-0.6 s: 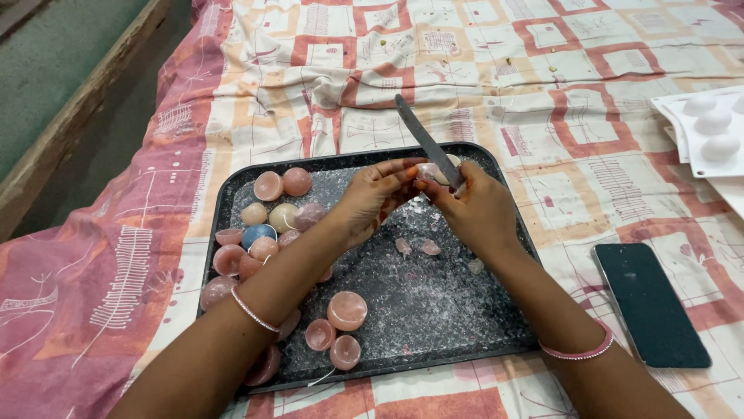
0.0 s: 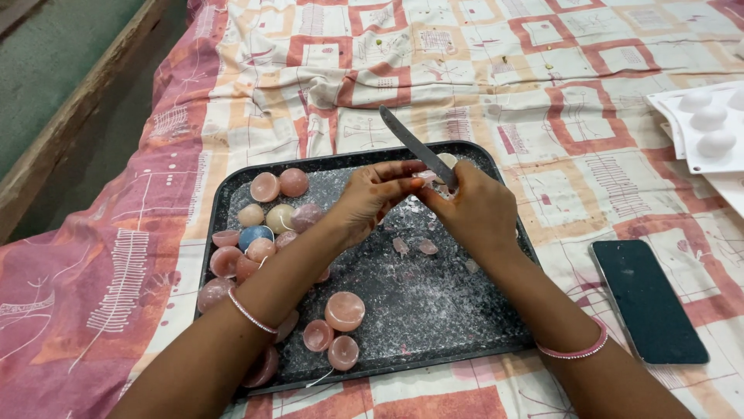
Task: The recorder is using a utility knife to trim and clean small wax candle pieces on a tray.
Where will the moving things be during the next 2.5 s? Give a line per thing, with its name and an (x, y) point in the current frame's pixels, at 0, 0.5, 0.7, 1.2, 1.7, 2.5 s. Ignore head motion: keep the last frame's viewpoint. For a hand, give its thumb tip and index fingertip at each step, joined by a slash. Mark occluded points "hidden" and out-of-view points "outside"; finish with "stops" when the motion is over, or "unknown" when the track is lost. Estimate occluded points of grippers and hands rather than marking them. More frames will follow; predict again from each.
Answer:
steel-bladed knife: (427, 156) (420, 163) (416, 164) (413, 160) stops
left hand: (416, 181)/(422, 166) (413, 185)/(423, 178) stops

